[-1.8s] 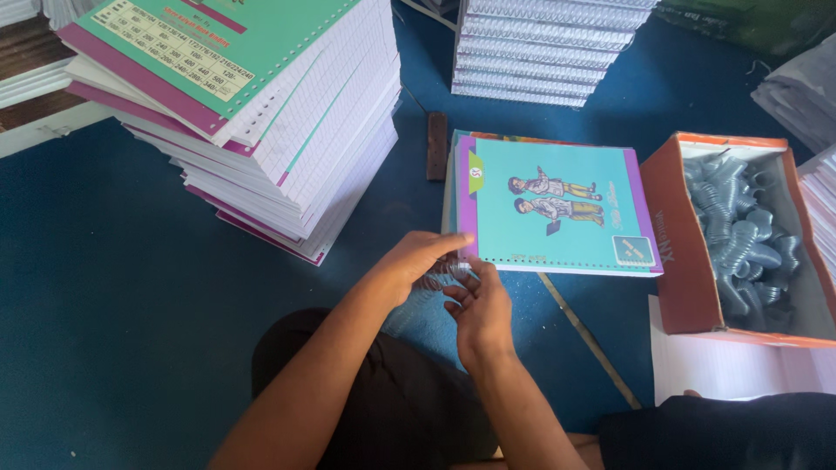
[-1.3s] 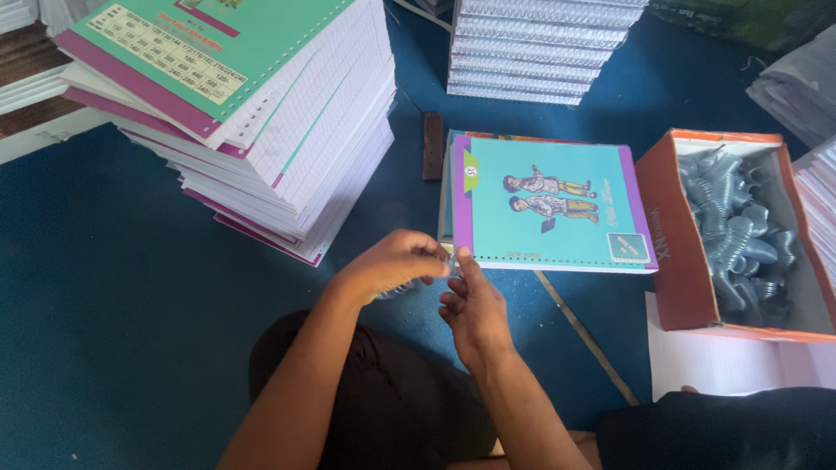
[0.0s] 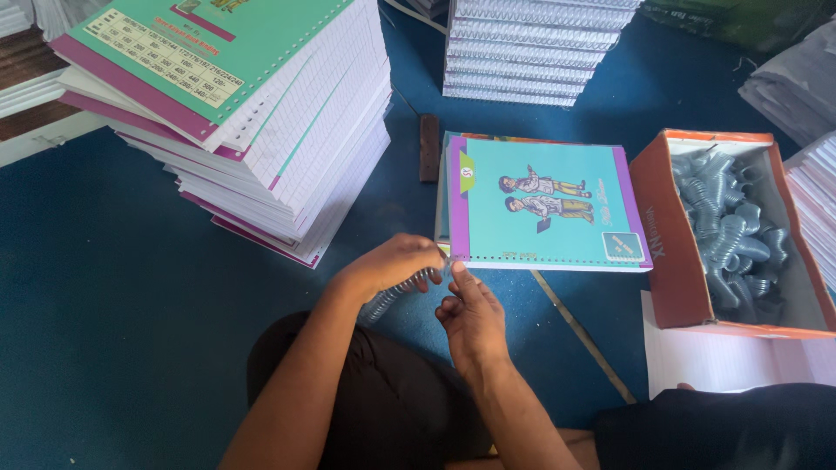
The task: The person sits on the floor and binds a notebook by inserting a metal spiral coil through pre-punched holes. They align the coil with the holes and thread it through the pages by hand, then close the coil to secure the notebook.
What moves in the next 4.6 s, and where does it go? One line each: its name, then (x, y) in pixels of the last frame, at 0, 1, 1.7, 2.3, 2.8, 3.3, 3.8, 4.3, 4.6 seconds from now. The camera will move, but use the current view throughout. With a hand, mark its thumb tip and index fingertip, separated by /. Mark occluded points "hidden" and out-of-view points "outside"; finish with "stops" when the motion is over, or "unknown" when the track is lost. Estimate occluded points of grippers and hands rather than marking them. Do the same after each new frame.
left hand: (442, 257)/(443, 270) (454, 263)/(448, 255) (456, 269)/(443, 254) (457, 253)/(444, 247) (459, 251)/(444, 245) (459, 251)/(445, 244) (460, 253)/(446, 245) (450, 256)/(437, 246) (452, 249)/(445, 252)
right hand: (462, 265)/(457, 276) (464, 280)/(466, 251) (461, 288)/(469, 260) (464, 289)/(474, 267) (464, 279)/(469, 279) (468, 274)/(474, 276) (469, 282)/(478, 270) (465, 279)/(459, 279) (473, 275)/(466, 275)

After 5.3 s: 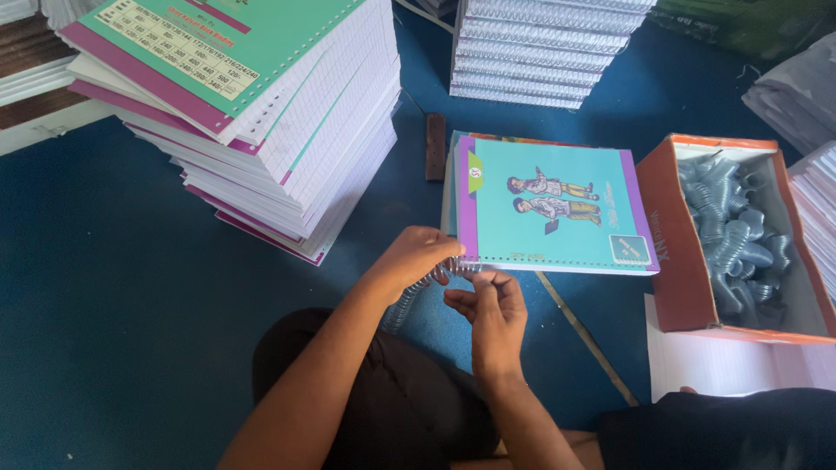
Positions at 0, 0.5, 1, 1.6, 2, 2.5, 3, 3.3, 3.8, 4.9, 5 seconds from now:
metal spiral coil: (423, 279) (417, 285) (418, 285) (451, 266) (452, 267) (421, 285) (428, 277) (423, 280) (446, 267) (439, 273) (433, 275)
left hand: (461, 246)/(459, 256) (460, 267)/(450, 252) (459, 266)/(451, 263) (455, 273)/(454, 259) (454, 271)/(454, 256) (463, 271)/(454, 263) (462, 248)/(445, 272) (457, 259)/(449, 268) (457, 273)/(450, 257) (458, 272)/(449, 264) (458, 275)/(449, 264)
right hand: (483, 277)/(477, 277) (482, 261)/(469, 265) (483, 258)/(462, 258) (476, 260)/(456, 256) (482, 258)/(462, 255) (479, 247)/(460, 266) (475, 269)/(474, 264) (482, 256)/(469, 261) (473, 254)/(474, 263) (485, 263)/(479, 275) (484, 271)/(478, 277)

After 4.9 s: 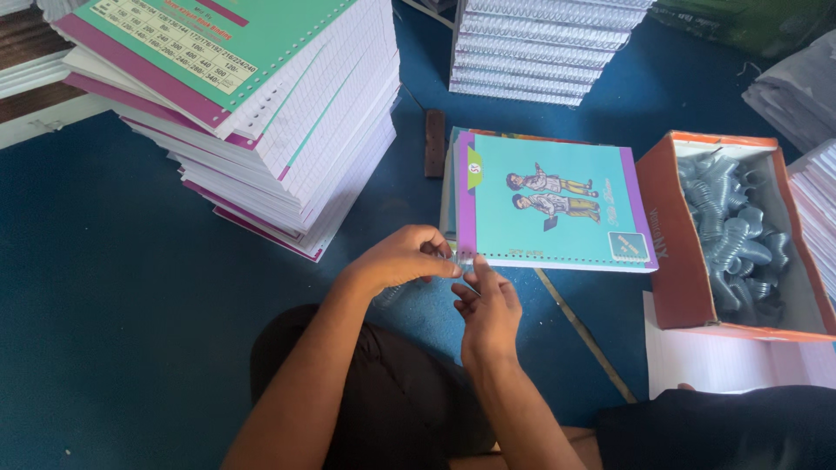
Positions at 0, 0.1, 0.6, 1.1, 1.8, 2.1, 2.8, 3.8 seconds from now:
metal spiral coil: (438, 270) (431, 273) (438, 271) (426, 277) (440, 269) (440, 269) (423, 279) (428, 277)
right hand: (484, 260)/(477, 272) (483, 268)/(477, 274) (487, 262)/(482, 266) (485, 245)/(463, 267) (489, 256)/(469, 258) (490, 249)/(464, 270) (487, 249)/(471, 256) (475, 255)/(465, 266)

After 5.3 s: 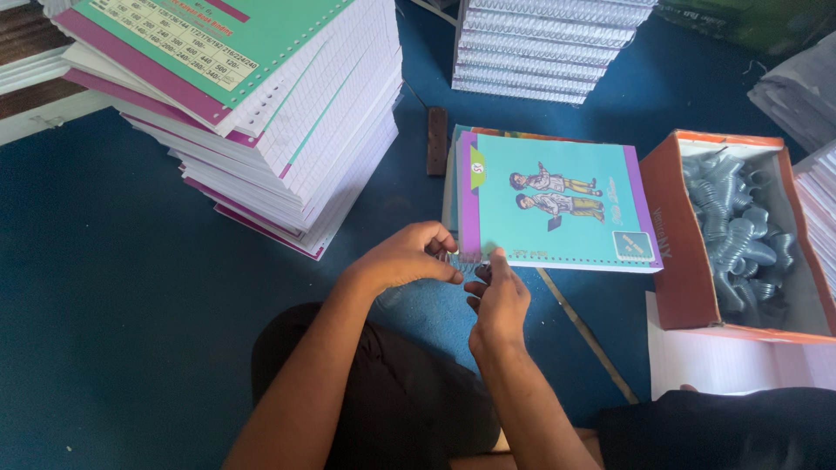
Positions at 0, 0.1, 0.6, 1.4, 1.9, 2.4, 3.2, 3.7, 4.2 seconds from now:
metal spiral coil: (451, 262) (450, 262) (434, 270) (448, 261) (451, 262) (439, 268) (452, 263) (450, 262) (437, 268)
left hand: (459, 279)/(453, 253) (459, 280)/(452, 255) (462, 244)/(448, 274) (465, 271)/(457, 255) (466, 272)/(459, 255) (460, 247)/(447, 268) (460, 285)/(453, 256) (463, 277)/(455, 265) (463, 246)/(454, 271)
right hand: (502, 250)/(480, 259) (497, 246)/(481, 264) (494, 255)/(488, 249) (497, 249)/(482, 260) (485, 246)/(476, 258) (500, 267)/(491, 264) (510, 253)/(491, 257) (509, 246)/(485, 266) (498, 252)/(489, 254)

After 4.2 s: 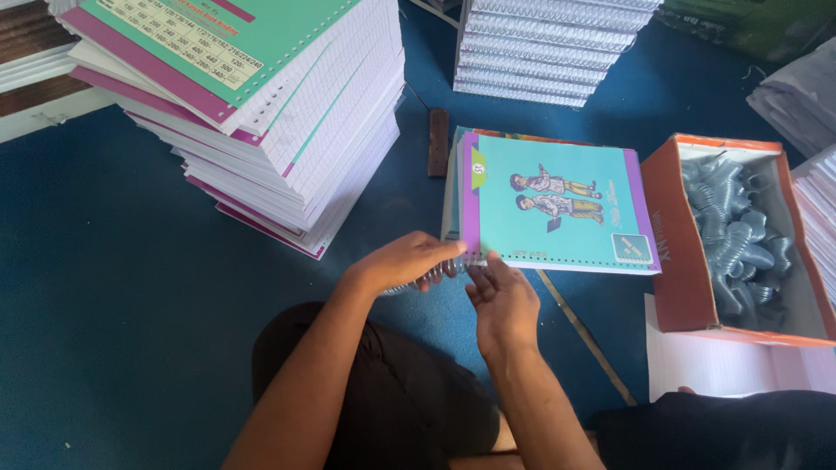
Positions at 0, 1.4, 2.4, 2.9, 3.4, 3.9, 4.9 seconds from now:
left hand: (464, 247)/(454, 272) (465, 276)/(452, 272) (471, 242)/(464, 260) (459, 263)/(450, 256) (464, 267)/(451, 261) (464, 265)/(452, 261) (460, 251)/(446, 269)
right hand: (499, 253)/(489, 255) (505, 260)/(502, 268) (512, 253)/(495, 254) (508, 244)/(485, 265) (500, 246)/(483, 257) (491, 250)/(477, 262) (515, 266)/(508, 265)

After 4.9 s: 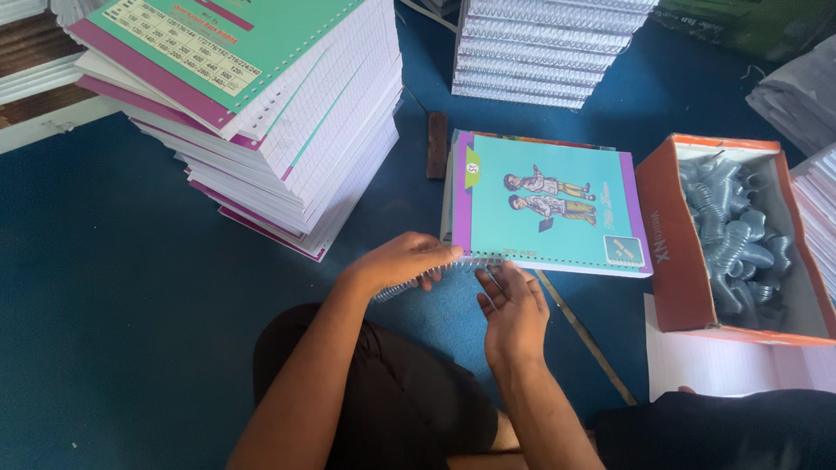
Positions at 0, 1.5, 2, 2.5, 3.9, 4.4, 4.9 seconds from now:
left hand: (460, 251)/(447, 269) (461, 265)/(448, 265) (461, 259)/(448, 264) (461, 249)/(445, 273) (457, 276)/(449, 264) (462, 270)/(451, 274) (462, 270)/(449, 264)
right hand: (514, 265)/(507, 265) (505, 255)/(494, 257) (489, 255)/(485, 250) (492, 255)/(478, 254) (515, 251)/(496, 263) (522, 245)/(498, 265) (512, 251)/(494, 261)

